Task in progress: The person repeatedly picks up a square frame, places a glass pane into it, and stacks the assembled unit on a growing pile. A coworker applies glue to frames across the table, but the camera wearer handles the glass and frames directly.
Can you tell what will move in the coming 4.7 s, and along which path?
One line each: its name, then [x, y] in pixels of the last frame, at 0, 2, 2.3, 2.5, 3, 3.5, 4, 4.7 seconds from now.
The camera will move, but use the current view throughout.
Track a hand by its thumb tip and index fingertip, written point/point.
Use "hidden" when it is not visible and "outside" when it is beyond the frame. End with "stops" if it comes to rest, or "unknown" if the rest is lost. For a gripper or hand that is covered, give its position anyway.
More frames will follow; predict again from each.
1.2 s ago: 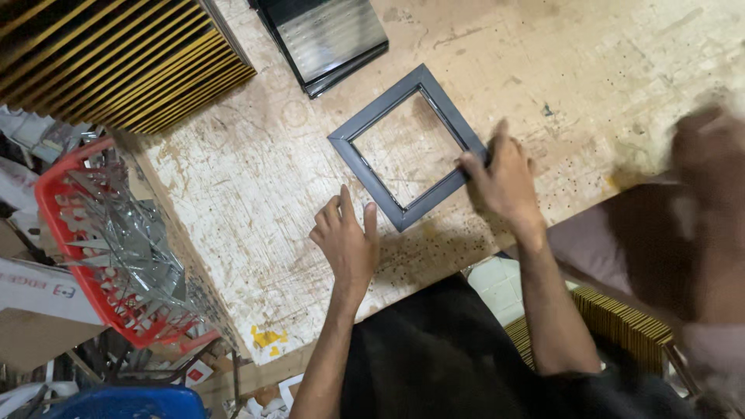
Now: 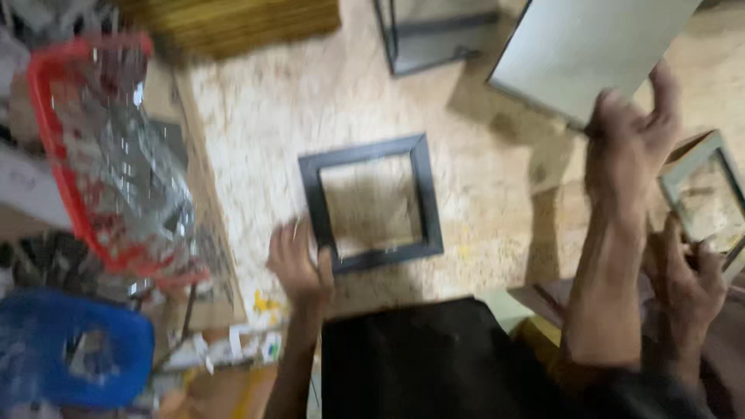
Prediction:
dark square picture frame: [370, 204] outside hidden hidden hidden hidden hidden hidden
dark square picture frame: [708, 200] [708, 200] [708, 200] [708, 200] [708, 200] [708, 200] [708, 200] [407, 184]
right hand: [599, 100]/[629, 69] outside outside [482, 94]/[475, 91] [482, 213]/[477, 206] [536, 248]/[550, 221] [632, 263]/[658, 248] [471, 202]/[489, 174]

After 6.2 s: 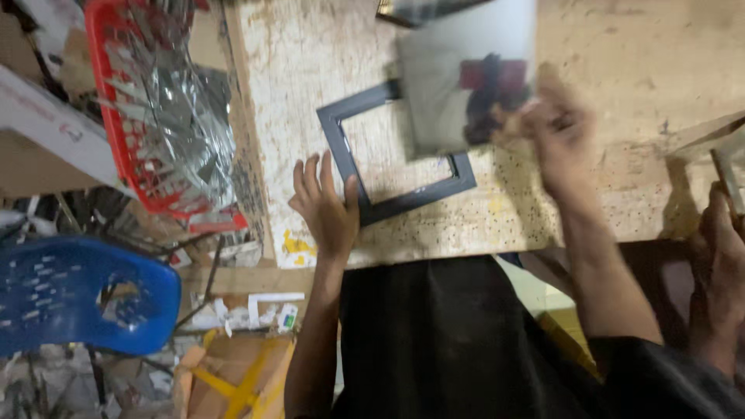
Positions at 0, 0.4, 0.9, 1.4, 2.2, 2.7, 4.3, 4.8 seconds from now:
dark square picture frame: [396, 149] [392, 141] [389, 140] [410, 131] [384, 144] [391, 126] outside outside
square glass pane: [466, 79] [393, 138] [389, 144] [393, 148] [379, 148] [383, 123] hidden outside
square glass pane: [431, 7] [431, 7] [431, 7] outside outside outside hidden hidden
left hand: [353, 178]/[327, 154] [354, 175]/[327, 150] [364, 180]/[325, 151] [362, 180]/[326, 152] [343, 173]/[311, 158] [336, 130]/[322, 119] outside outside
right hand: [525, 111]/[525, 88] [447, 157]/[447, 138] [432, 176]/[448, 126] [466, 44]/[495, 24] [430, 161]/[442, 129] [426, 115]/[435, 95] unknown

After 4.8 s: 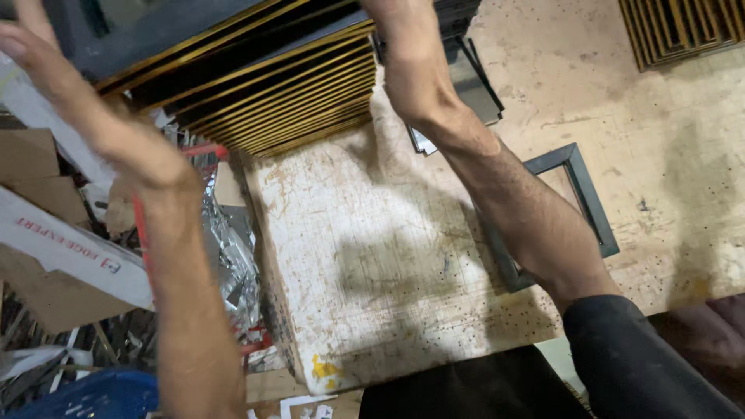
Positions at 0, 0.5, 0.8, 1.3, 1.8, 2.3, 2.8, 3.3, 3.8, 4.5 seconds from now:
dark square picture frame: [545, 218] [545, 218] [537, 223] [422, 255] [424, 256] [427, 259] [419, 259] [420, 259] [240, 72] hidden
square glass pane: hidden hidden hidden hidden [532, 108] [432, 263] [419, 262] [418, 259] [249, 60] hidden
left hand: [66, 105]/[25, 34] [179, 304]/[157, 300] [445, 287]/[420, 249] [375, 306]/[363, 288] [378, 302]/[367, 283] [383, 296]/[372, 273] [397, 290]/[373, 272] [399, 303]/[367, 291] [124, 137]/[75, 122] [315, 269]/[307, 270]

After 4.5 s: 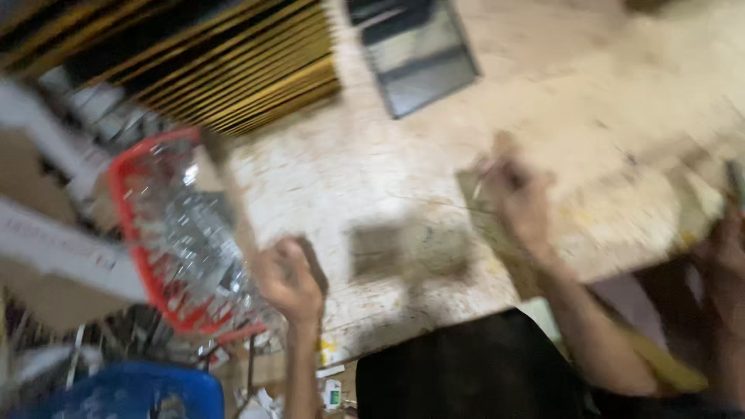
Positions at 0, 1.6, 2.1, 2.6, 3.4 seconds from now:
dark square picture frame: hidden [396, 226] [421, 214] [411, 211] [409, 211]
left hand: [294, 245]/[287, 247] [369, 278]/[343, 257] [377, 269]/[358, 260] [370, 257]/[348, 239] [383, 261]/[359, 242]
right hand: [491, 164]/[487, 167] [487, 223]/[483, 227] unknown

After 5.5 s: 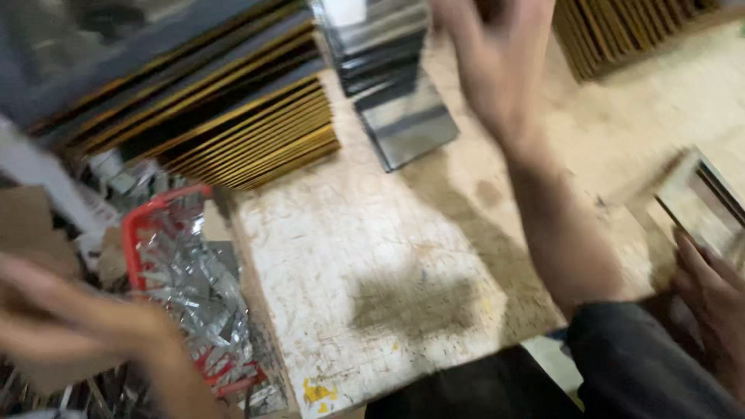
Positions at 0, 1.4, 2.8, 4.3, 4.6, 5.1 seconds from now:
dark square picture frame: [705, 209] [705, 209] [402, 289] [404, 273] [409, 274] [257, 67]
square glass pane: [367, 12] [367, 12] hidden [409, 288] [408, 286] [242, 63]
left hand: [34, 273]/[45, 278] [401, 315]/[398, 305] [354, 311]/[344, 296] [380, 317]/[346, 298] [393, 325]/[359, 317] [101, 151]/[17, 146]
right hand: outside/[457, 26] [710, 295]/[675, 276] unknown

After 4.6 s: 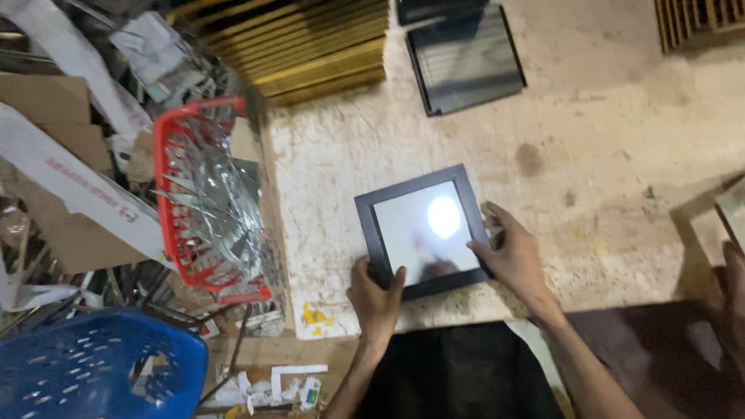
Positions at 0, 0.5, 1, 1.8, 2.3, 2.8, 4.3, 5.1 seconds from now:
dark square picture frame: [424, 233] outside hidden hidden hidden hidden hidden hidden
square glass pane: [425, 233] outside hidden hidden hidden hidden hidden hidden
dark square picture frame: [734, 215] [734, 215] [734, 215] [734, 215] [734, 215] [734, 215] [418, 233] [415, 220]
square glass pane: hidden hidden hidden outside outside hidden [538, 88] [407, 236]
left hand: [400, 271]/[368, 256] outside unknown
right hand: [473, 246]/[490, 206] outside outside [570, 245]/[550, 238] [586, 266]/[564, 254] [672, 280]/[646, 269] [619, 86]/[633, 72] [454, 240]/[465, 209]

